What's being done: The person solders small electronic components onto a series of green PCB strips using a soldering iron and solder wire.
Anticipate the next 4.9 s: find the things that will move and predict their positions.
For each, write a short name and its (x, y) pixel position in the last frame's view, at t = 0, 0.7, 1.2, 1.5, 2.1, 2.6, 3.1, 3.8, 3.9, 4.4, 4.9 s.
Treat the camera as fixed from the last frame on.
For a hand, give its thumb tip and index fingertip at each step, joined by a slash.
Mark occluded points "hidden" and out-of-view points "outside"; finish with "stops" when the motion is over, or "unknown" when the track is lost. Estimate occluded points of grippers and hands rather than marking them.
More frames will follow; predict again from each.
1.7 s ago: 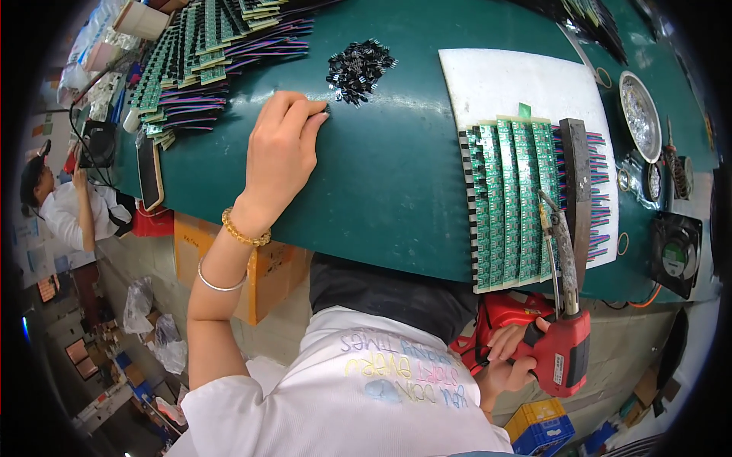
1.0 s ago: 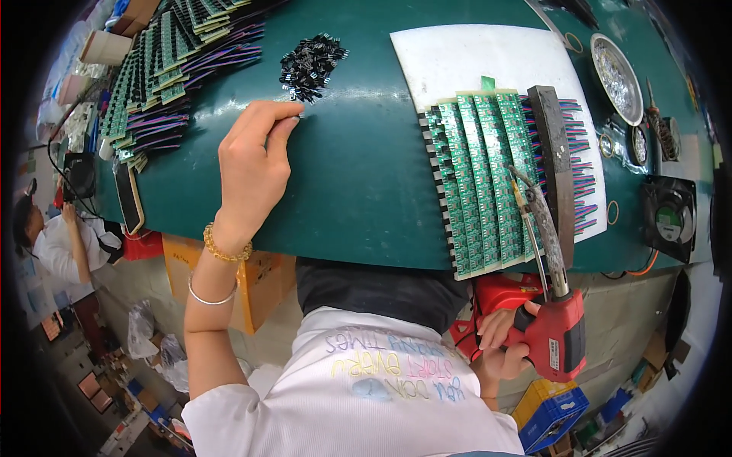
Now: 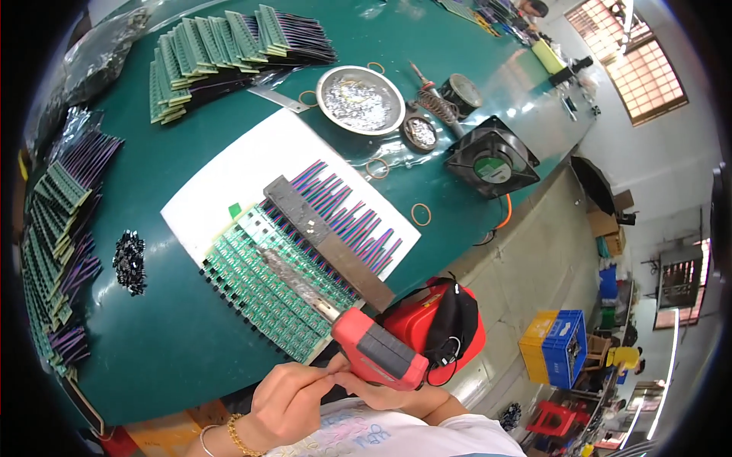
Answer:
red soldering gun: (343, 322) (380, 309) (427, 327) (435, 333) (426, 347) (415, 344) (431, 350) (431, 350) (432, 352) (419, 353) (424, 354)
left hand: (317, 382)/(327, 378) (328, 393)/(328, 371) (256, 314)/(253, 307) stops
right hand: (328, 378)/(333, 379) (356, 377)/(347, 340) (385, 387)/(385, 355) (397, 400)/(391, 376) (415, 402)/(406, 392) (410, 403)/(406, 393) (418, 402)/(409, 394) (424, 405)/(417, 401) (421, 407)/(413, 400) (429, 412)/(400, 363) (442, 409)/(395, 365)

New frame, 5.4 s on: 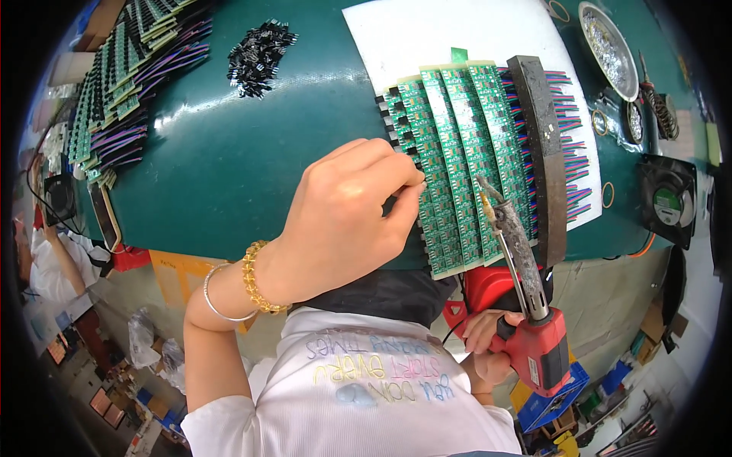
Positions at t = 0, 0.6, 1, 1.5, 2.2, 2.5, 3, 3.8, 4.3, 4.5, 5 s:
red soldering gun: (539, 319) (559, 300) (557, 292) (550, 287) (531, 272) (553, 301) (535, 328) (513, 326) (512, 327) (508, 329) (517, 331)
small black electronic component: hidden hidden (255, 89) (296, 148) (450, 314) (428, 211) (422, 197) stops
left hand: (407, 184)/(409, 179) (280, 148)/(277, 144) (246, 94)/(242, 85) (278, 153)/(282, 154) (415, 334)/(443, 313) (403, 214)/(420, 207) (403, 199)/(417, 191) (402, 199)/(415, 191) (403, 198)/(416, 190) (401, 198)/(414, 190) (410, 202)/(416, 194)
right hand: (502, 356)/(497, 314) (515, 366)/(526, 296) (515, 360)/(526, 290) (500, 342)/(498, 291) (441, 318)/(475, 279) (467, 335)/(469, 327) (490, 381)/(487, 344) (465, 362)/(472, 354) (470, 384)/(475, 362) (466, 382)/(472, 358) (470, 370)/(469, 353)

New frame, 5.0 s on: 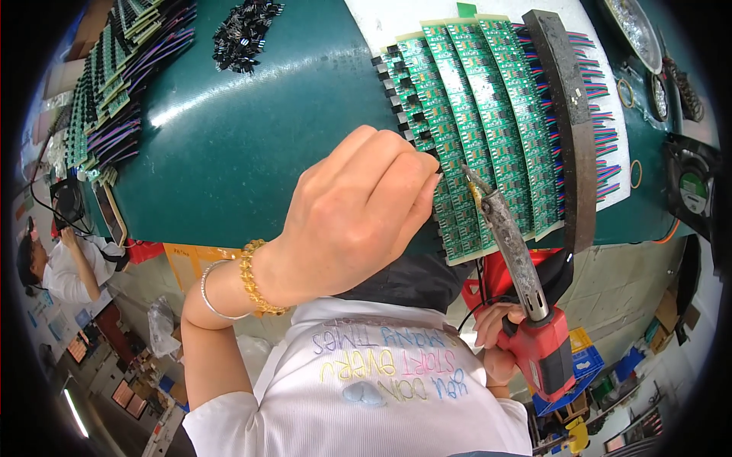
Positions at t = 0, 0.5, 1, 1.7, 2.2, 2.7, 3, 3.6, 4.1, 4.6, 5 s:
red soldering gun: (538, 319) (570, 310) (581, 279) (579, 287) (579, 285) (554, 254) (549, 235) (489, 230) (568, 277) (552, 311) (537, 313)
small black electronic component: hidden hidden hidden hidden (237, 61) (358, 158) (394, 211) (454, 302) (439, 186) stops
left hand: (422, 175)/(428, 166) (415, 171)/(418, 165) (233, 78)/(224, 67) (217, 84)/(220, 65) (239, 68)/(226, 71) (325, 167)/(334, 154) (466, 306)/(488, 304) (430, 304)/(453, 299) (414, 190)/(423, 179) stops
right hand: (487, 359)/(486, 341) (518, 369)/(532, 298) (535, 353)/(546, 278) (530, 362)/(548, 278) (530, 358)/(545, 276) (498, 312)/(524, 257) (469, 293)/(512, 246) (445, 295)/(449, 289) (516, 314)/(530, 279) (507, 371)/(520, 300) (506, 385)/(504, 319)

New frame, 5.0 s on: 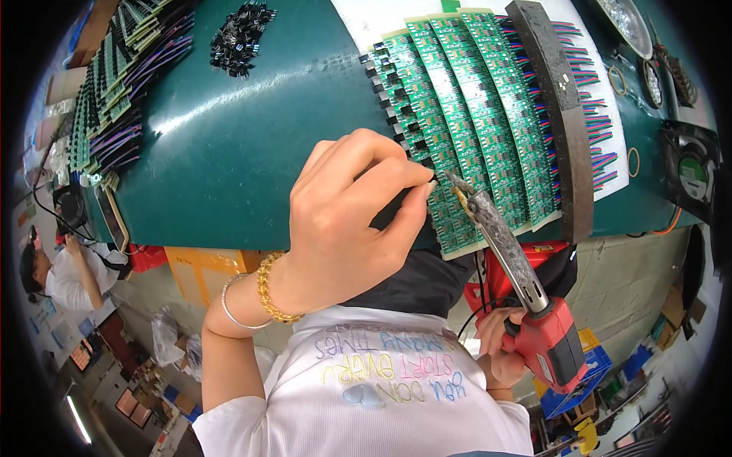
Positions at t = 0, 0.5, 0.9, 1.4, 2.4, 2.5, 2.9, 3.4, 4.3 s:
red soldering gun: (540, 310) (534, 313) (539, 319) (527, 326) (697, 139) (702, 180) (683, 255) (664, 272) (588, 251)
small black electronic component: hidden hidden hidden hidden hidden hidden hidden (240, 79) (477, 296)
left hand: (408, 185)/(417, 172) (409, 183)/(419, 172) (411, 183)/(418, 171) (412, 183)/(420, 173) (390, 176)/(379, 165) (309, 121)/(295, 110) (242, 80)/(235, 69) (229, 90)/(232, 78) (450, 290)/(467, 286)
right hand: (511, 385)/(506, 318) (499, 367)/(501, 325) (484, 365)/(495, 343) (471, 354)/(477, 339) (681, 179)/(677, 159) (677, 230)/(679, 200) (634, 319)/(654, 264) (610, 332)/(630, 269) (486, 299)/(525, 260)

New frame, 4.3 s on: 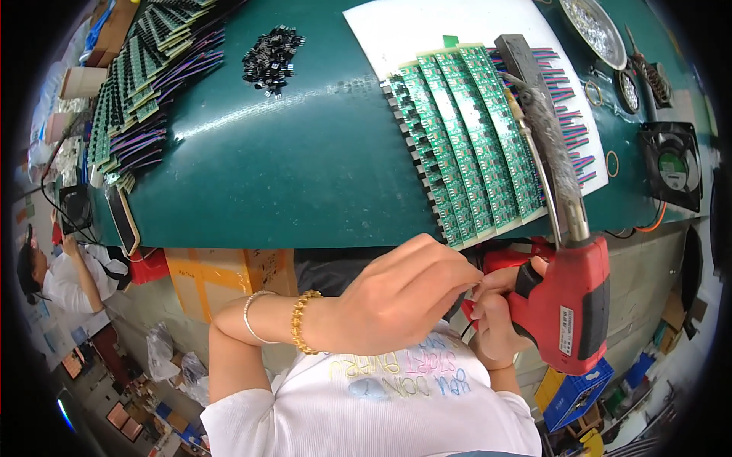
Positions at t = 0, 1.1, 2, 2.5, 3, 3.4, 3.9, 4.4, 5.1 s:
red soldering gun: (575, 243) (568, 241) (541, 320) (535, 315) (530, 328) (531, 325) (531, 331) (542, 334) (549, 326)
small black electronic component: (479, 283) (480, 291) (441, 195) (443, 195) (444, 196) (445, 196) (445, 196) (445, 199) (444, 202)
left hand: (456, 282)/(471, 273) (445, 312)/(469, 286) (424, 197)/(430, 190) stops
right hand: (487, 293)/(519, 256) (477, 297)/(490, 282) (500, 369)/(497, 349) (496, 363)/(491, 339) (491, 366)/(497, 363) (484, 370)/(493, 353) (478, 378)/(490, 347) (489, 369)/(491, 356) (508, 364)/(504, 341)

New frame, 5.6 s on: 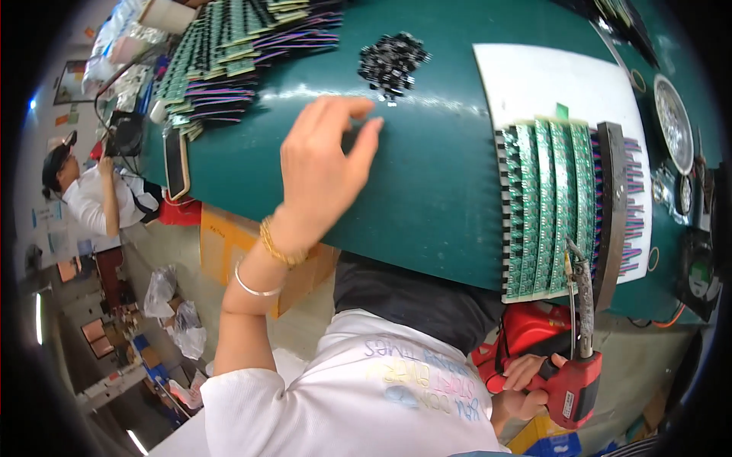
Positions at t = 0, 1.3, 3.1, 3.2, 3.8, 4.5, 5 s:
red soldering gun: (583, 358) (572, 355) (574, 384) (571, 385) (541, 383) (540, 387) (538, 393)
small black electronic component: hidden (391, 135) (511, 257) (510, 257) hidden hidden (512, 257)
left hand: (374, 128)/(369, 118) (379, 137)/(389, 124) (492, 252)/(505, 250) (491, 252)/(505, 251) unknown
right hand: (536, 410)/(554, 360) (527, 401)/(550, 341) (519, 410)/(547, 360) (519, 415)/(546, 364) (496, 423)/(501, 402) (484, 414)/(499, 405) (474, 419)/(495, 402)

